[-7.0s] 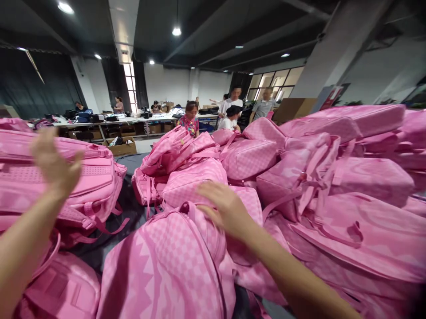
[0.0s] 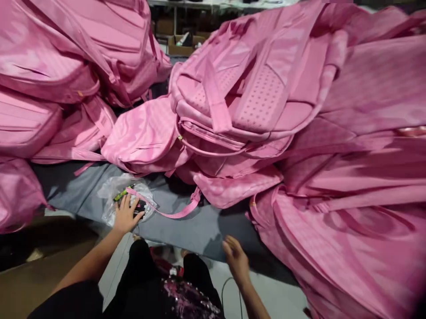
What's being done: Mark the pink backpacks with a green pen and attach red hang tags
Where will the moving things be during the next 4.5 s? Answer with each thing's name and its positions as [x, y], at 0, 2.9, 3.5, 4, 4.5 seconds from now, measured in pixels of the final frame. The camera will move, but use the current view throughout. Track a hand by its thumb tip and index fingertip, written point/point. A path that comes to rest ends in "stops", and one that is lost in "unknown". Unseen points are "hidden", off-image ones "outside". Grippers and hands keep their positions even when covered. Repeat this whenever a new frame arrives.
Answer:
pink backpack: [143, 137] [143, 137] [137, 145] [142, 126] [158, 186]
green pen: [121, 195] [193, 215] [163, 160] [260, 142] [243, 210]
clear plastic bag of tags: [128, 200] [100, 196] stops
right hand: [227, 239]/[226, 235] [184, 220]/[187, 219] [174, 149]/[166, 133] [283, 147]/[269, 129] [235, 215]/[232, 196]

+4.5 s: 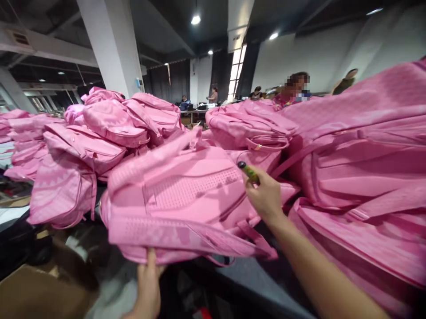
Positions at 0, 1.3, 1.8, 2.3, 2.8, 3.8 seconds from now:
pink backpack: [183, 202] [195, 267] [190, 260] [194, 264] [190, 261] [183, 227]
green pen: [249, 173] hidden [249, 275] [247, 280] [244, 266] [239, 240]
left hand: [159, 240]/[159, 226] [146, 286]/[143, 271] [201, 264]/[206, 250] [230, 240]/[221, 232] [212, 213]/[208, 201] [213, 232]/[217, 234]

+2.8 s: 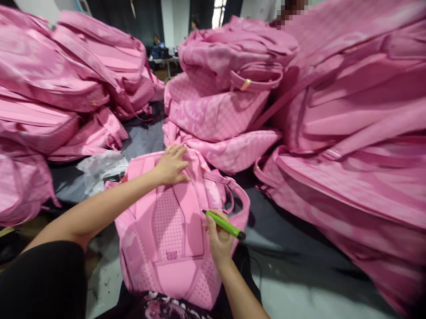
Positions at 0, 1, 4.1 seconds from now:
pink backpack: [172, 226] [160, 195] [166, 256]
green pen: [222, 224] [217, 202] [176, 230]
left hand: [190, 179]/[184, 167] [191, 197]/[195, 198] [157, 220]/[161, 217]

